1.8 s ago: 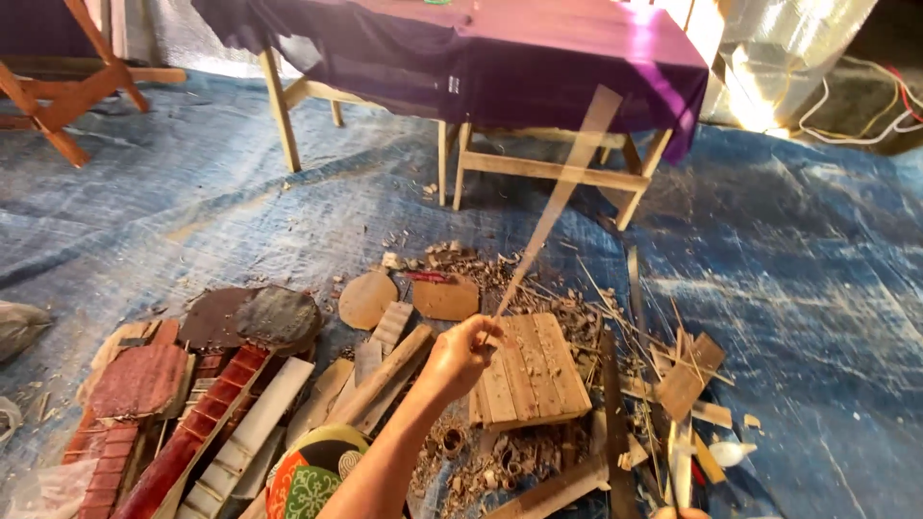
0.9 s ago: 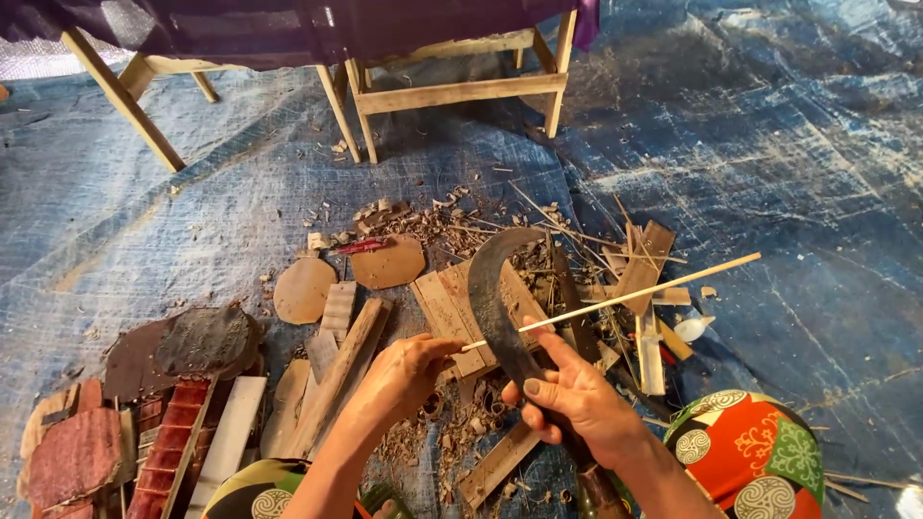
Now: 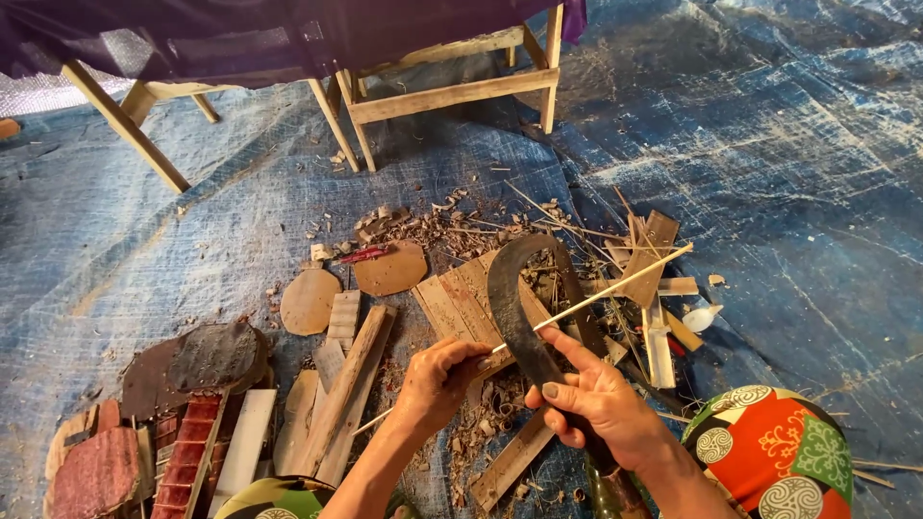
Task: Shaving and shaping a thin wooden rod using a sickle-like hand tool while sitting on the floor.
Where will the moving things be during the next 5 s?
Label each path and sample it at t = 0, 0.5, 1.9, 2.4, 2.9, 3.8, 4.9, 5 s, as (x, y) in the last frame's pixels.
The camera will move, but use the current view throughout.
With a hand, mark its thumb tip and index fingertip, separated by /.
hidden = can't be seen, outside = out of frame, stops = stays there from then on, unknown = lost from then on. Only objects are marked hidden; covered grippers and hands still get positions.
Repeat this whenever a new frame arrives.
thin wooden rod: (522, 337) (517, 342) (501, 358) (472, 359) (470, 341) (433, 368) (473, 371) (450, 376)
curved sickle knife: (539, 368) (564, 353) (528, 383) (593, 356) (551, 366) (648, 348) (566, 367) (610, 354)
left hand: (484, 365)/(491, 354) (478, 366)/(486, 359) (464, 376)/(473, 370) (432, 380)/(441, 372) (437, 371)/(450, 353) (369, 396)/(389, 386) (432, 386)/(452, 380) (411, 389)/(430, 383)
right hand: (547, 388)/(540, 329) (572, 376)/(559, 320) (534, 400)/(515, 339) (603, 372)/(590, 319) (566, 398)/(544, 338) (655, 371)/(639, 302) (580, 392)/(567, 331) (615, 370)/(607, 312)

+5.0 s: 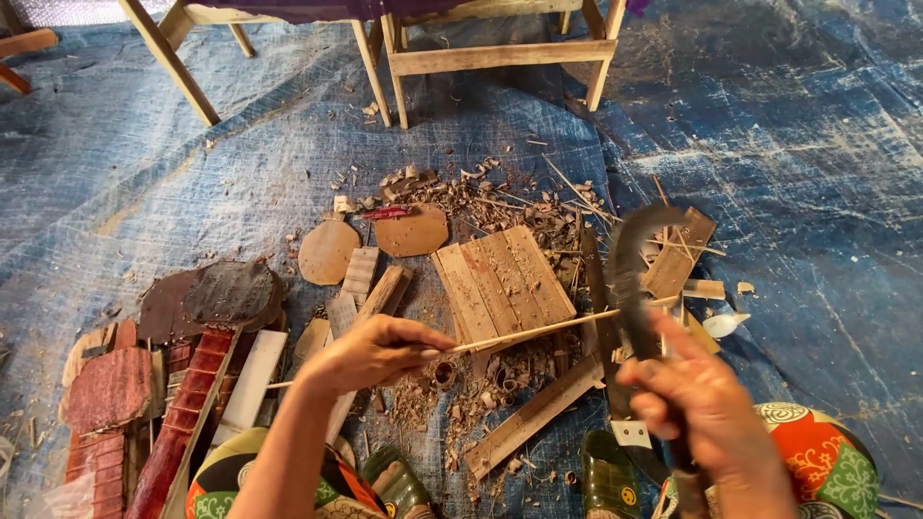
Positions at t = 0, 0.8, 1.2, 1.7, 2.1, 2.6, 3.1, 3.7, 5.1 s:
thin wooden rod: (473, 346) (533, 336) (516, 343) (457, 339) (546, 335) (519, 349) (538, 336) (536, 350) (494, 344)
curved sickle knife: (643, 346) (532, 386) (581, 360) (726, 347) (541, 382) (604, 358) (535, 388) (534, 395) (581, 379)
left hand: (432, 354)/(451, 350) (498, 348)/(504, 360) (474, 350)/(497, 349) (391, 350)/(414, 348) (506, 344)/(518, 358) (481, 351)/(505, 353) (494, 346)/(501, 363) (493, 358)/(480, 380) (452, 349)/(481, 348)
right hand: (649, 364)/(645, 303) (538, 406)/(535, 340) (590, 385)/(578, 319) (730, 360)/(730, 294) (548, 406)/(548, 335) (612, 384)/(608, 323) (545, 413)/(546, 339) (545, 423)/(537, 357) (585, 404)/(573, 342)

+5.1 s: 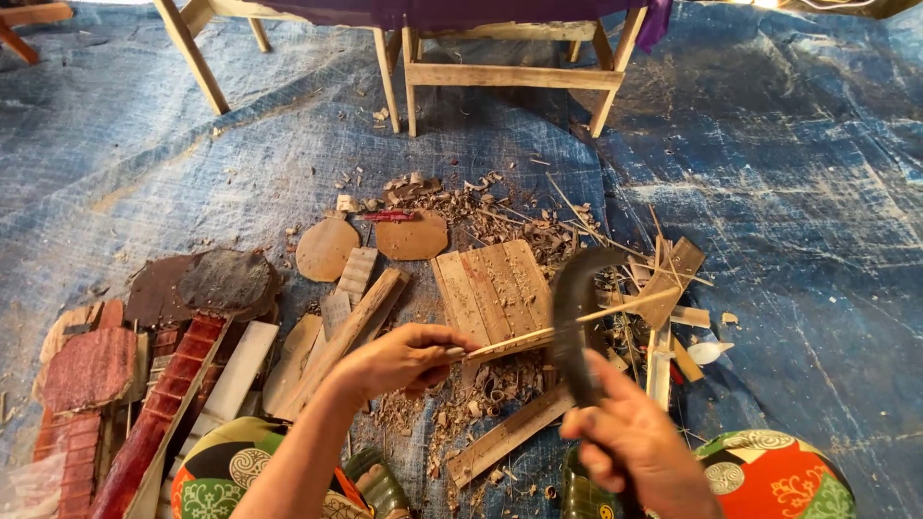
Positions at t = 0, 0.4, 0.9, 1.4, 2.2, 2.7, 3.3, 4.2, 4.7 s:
thin wooden rod: (498, 347) (540, 351) (431, 325) (485, 331) (578, 342) (564, 341) (541, 343) (531, 346) (505, 341)
curved sickle knife: (581, 386) (534, 398) (711, 370) (568, 381) (617, 377) (554, 389) (600, 370) (592, 371) (636, 365)
left hand: (456, 349)/(484, 350) (495, 361)/(504, 375) (405, 329)/(426, 330) (501, 313)/(503, 308) (515, 340)/(521, 329) (513, 352)/(514, 355) (505, 352)/(507, 350) (490, 358)/(500, 353) (467, 352)/(478, 346)
right hand: (585, 410)/(574, 351) (540, 423)/(542, 358) (711, 384)/(712, 321) (579, 393)/(552, 382) (630, 387)/(608, 345) (561, 407)/(556, 348) (608, 384)/(597, 331) (595, 386)/(581, 333) (639, 372)/(631, 322)

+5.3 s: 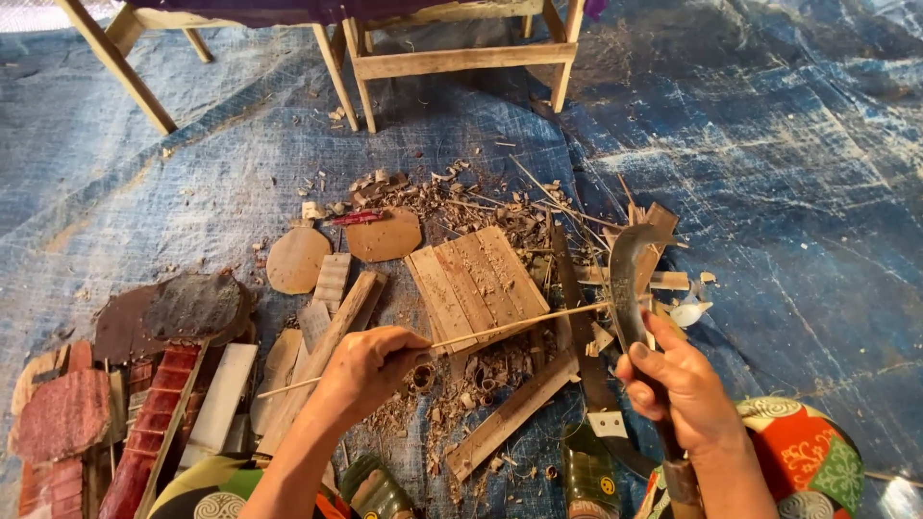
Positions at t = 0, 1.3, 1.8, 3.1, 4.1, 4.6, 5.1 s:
thin wooden rod: (447, 343) (466, 342) (443, 356) (510, 359) (463, 363) (464, 369) (423, 364)
curved sickle knife: (635, 343) (567, 353) (586, 356) (540, 377) (621, 354) (531, 378) (635, 355)
left hand: (424, 357)/(429, 354) (432, 363)/(440, 354) (415, 373)/(424, 367) (485, 368)/(490, 378) (429, 373)/(436, 383) (491, 355)/(506, 354) (457, 360)/(471, 356)
right hand: (636, 347)/(625, 309) (574, 377)/(565, 324) (591, 362)/(577, 320) (548, 397)/(535, 342) (621, 362)/(609, 315) (540, 399)/(532, 344) (637, 362)/(628, 306)

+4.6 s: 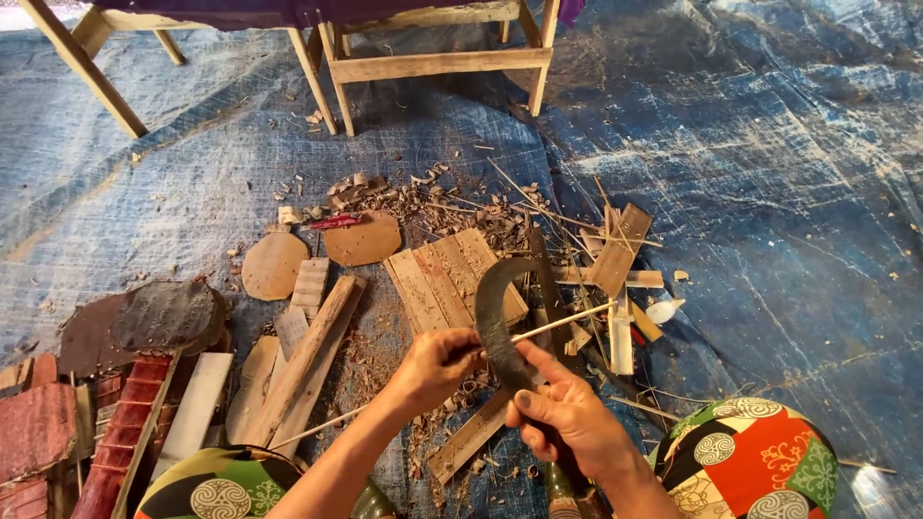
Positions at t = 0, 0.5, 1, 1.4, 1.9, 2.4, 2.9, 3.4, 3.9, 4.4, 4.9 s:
thin wooden rod: (447, 368) (406, 363) (405, 371) (370, 370) (403, 376) (383, 377) (375, 382) (384, 375) (371, 379) (456, 382) (544, 333)
curved sickle knife: (513, 375) (615, 350) (553, 363) (611, 353) (555, 368) (550, 369) (571, 362) (571, 369) (579, 360) (548, 384) (667, 369)
left hand: (474, 353)/(489, 352) (440, 359)/(453, 354) (451, 366)/(462, 360) (418, 350)/(435, 343) (457, 368)/(470, 358) (439, 365)/(453, 356) (433, 370)/(452, 363) (444, 375)/(454, 360) (444, 374)/(447, 368) (494, 378)/(504, 364) (352, 341)/(351, 334)
right hand: (522, 395)/(514, 341) (616, 357)/(608, 302) (559, 373)/(540, 321) (612, 359)/(605, 298) (564, 384)/(558, 321) (556, 386)/(574, 311) (580, 377)/(575, 325) (582, 380)/(572, 313) (584, 371)/(577, 321) (556, 391)/(536, 339) (675, 364)/(655, 322)

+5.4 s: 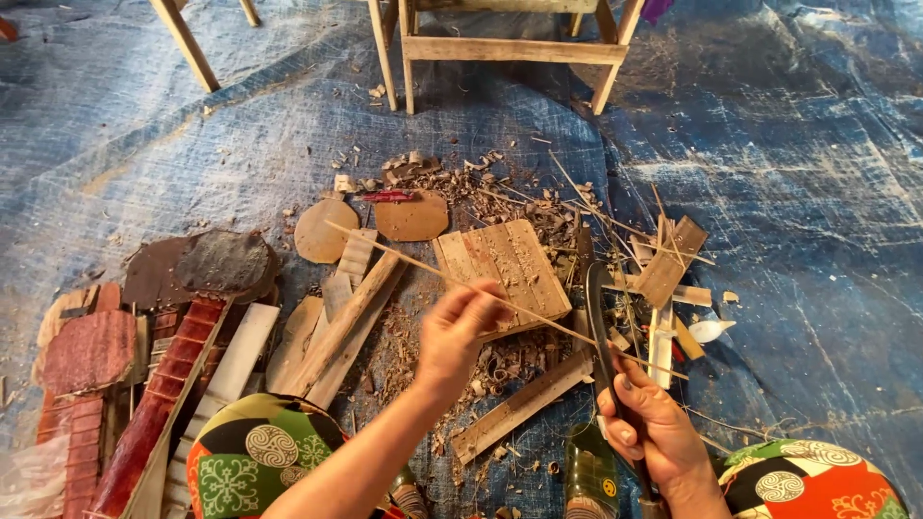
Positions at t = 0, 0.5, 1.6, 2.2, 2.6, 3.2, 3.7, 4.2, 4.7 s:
thin wooden rod: (505, 303) (511, 278) (632, 350) (556, 349) (566, 340) (502, 345) (588, 352) (512, 344) (557, 363)
curved sickle knife: (609, 378) (603, 392) (581, 393) (706, 380) (629, 378) (716, 384) (559, 393) (685, 382) (597, 383)
left hand: (491, 300)/(498, 288) (487, 294)/(500, 295) (554, 368)/(547, 380) (487, 360)/(493, 362) (505, 353)/(515, 351) (453, 350)/(468, 348) (532, 365)/(530, 378) (463, 349)/(475, 357) (509, 365)/(523, 372)
right hand: (623, 380)/(605, 353) (616, 424)/(592, 400) (595, 411)/(583, 355) (711, 385)/(701, 331) (637, 391)/(628, 329) (716, 386)/(709, 327) (573, 405)/(561, 353) (686, 389)/(679, 341) (602, 395)/(584, 348)

